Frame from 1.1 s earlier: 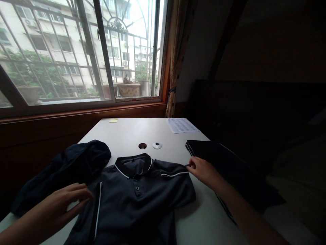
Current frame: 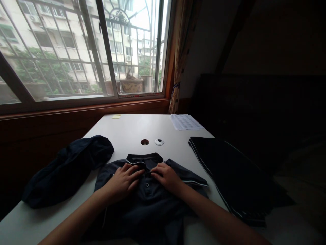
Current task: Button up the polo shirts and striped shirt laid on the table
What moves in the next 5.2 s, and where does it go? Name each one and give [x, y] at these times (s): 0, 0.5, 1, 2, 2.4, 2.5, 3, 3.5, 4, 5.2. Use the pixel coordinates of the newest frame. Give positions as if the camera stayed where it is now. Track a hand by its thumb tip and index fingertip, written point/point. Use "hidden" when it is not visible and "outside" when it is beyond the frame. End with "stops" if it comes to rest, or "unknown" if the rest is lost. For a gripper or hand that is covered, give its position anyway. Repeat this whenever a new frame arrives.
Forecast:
navy polo shirt with white piping: [147, 206] [149, 201] [149, 198] [148, 200] [147, 201] [148, 201] stops
left hand: [138, 180]/[146, 171] [142, 172]/[146, 167] [140, 172]/[146, 166] [147, 178]/[148, 179] [147, 176]/[145, 178] [147, 177]/[145, 178] [147, 179]/[146, 180] [147, 179]/[145, 180] [147, 178]/[144, 180] [146, 180]/[149, 177]
right hand: [152, 174]/[150, 173] [157, 170]/[156, 170] [158, 168]/[157, 170] [158, 171]/[155, 171] [152, 181]/[150, 176] [151, 183]/[149, 176] [151, 182]/[149, 178] [151, 182]/[149, 179] [150, 181]/[150, 178] [153, 179]/[151, 176]

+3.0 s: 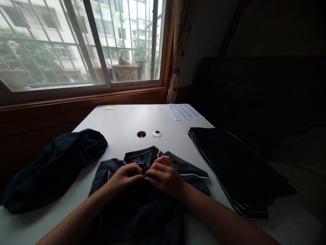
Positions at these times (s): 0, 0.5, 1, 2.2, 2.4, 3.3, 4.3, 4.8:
left hand: [144, 176]/[143, 177] [144, 177]/[142, 177] [144, 176]/[140, 177] [143, 177]/[145, 174] [142, 180]/[148, 173] [144, 175]/[146, 176] [142, 176]/[148, 175] [142, 175]/[146, 177]
right hand: [148, 179]/[145, 175] [148, 179]/[145, 176] [147, 178]/[147, 175] [150, 175]/[148, 172] [151, 175]/[148, 172] [149, 177]/[149, 174] [151, 174]/[151, 171] [154, 169]/[153, 168]

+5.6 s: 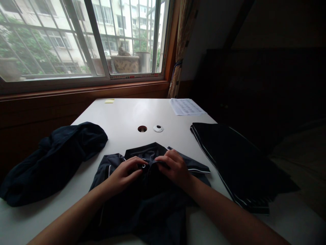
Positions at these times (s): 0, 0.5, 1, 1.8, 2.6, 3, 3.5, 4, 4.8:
navy polo shirt with white piping: [146, 197] [146, 198] [145, 197] [145, 193] [146, 191] [146, 189] [146, 191] [146, 193] [146, 194]
left hand: [142, 170]/[148, 165] [142, 167]/[145, 162] [140, 162]/[142, 159] [142, 165]/[144, 161] [144, 177]/[147, 170] [144, 174]/[142, 178] [144, 176]/[150, 169] [142, 174]/[146, 174] [144, 174]/[145, 175]
right hand: [158, 163]/[156, 161] [158, 163]/[156, 161] [149, 177]/[142, 170] [152, 170]/[147, 171] [155, 168]/[151, 171] [157, 168]/[151, 171] [156, 169]/[151, 173] [154, 172]/[149, 174] [152, 172]/[148, 169]

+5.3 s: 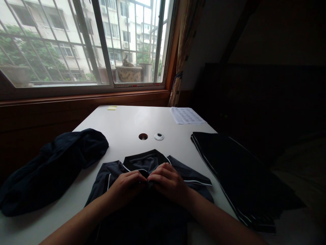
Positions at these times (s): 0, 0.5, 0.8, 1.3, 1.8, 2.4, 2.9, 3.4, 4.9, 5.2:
navy polo shirt with white piping: [146, 206] [146, 204] [146, 204] [147, 202] [147, 198] [147, 200] [147, 203] [147, 202] [146, 198] [147, 198]
left hand: [144, 184]/[146, 185] [144, 184]/[147, 185] [144, 184]/[147, 185] [144, 185]/[147, 186] [144, 184]/[147, 185] [144, 184]/[146, 186] [144, 185]/[146, 185] [141, 180]/[143, 182] [131, 163]/[130, 168] [131, 162]/[130, 166]
right hand: [153, 183]/[149, 180] [153, 184]/[149, 180] [153, 184]/[149, 180] [153, 183]/[149, 180] [153, 183]/[150, 181] [154, 184]/[151, 181] [154, 184]/[151, 182] [159, 176]/[155, 178] [170, 171]/[173, 166] [176, 162]/[177, 163]

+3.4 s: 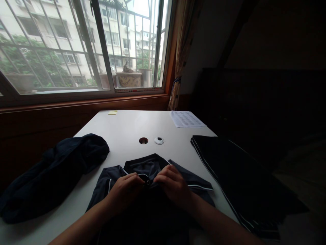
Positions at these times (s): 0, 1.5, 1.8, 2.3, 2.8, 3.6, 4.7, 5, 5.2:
navy polo shirt with white piping: [148, 208] [147, 204] [148, 204] [143, 196] [128, 195] [144, 198] hidden hidden hidden
left hand: [141, 185]/[144, 187] [132, 168]/[131, 172] [132, 167]/[131, 171] [118, 156]/[117, 157] [96, 149]/[96, 149] [120, 161]/[123, 152] unknown
right hand: [160, 181]/[155, 182] [170, 176]/[174, 171] [176, 166]/[177, 167] [195, 144]/[195, 143] [162, 200]/[154, 177] [178, 161]/[172, 158] [173, 166]/[169, 168] [166, 173]/[163, 176] [164, 175]/[162, 177]

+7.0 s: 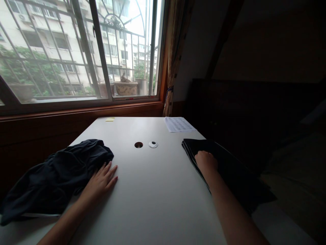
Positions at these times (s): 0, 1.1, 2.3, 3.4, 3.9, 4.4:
plain black shirt: [228, 171] [173, 168] [146, 184] [138, 181] [130, 180] [140, 169]
left hand: [116, 177]/[117, 166] [118, 180]/[119, 165] [117, 182]/[122, 172] [101, 167]/[107, 166] unknown
right hand: [199, 155]/[199, 159] [155, 174]/[152, 171] [170, 164]/[171, 162] [169, 155]/[167, 158] [162, 182]/[160, 169] [179, 163]/[175, 157]

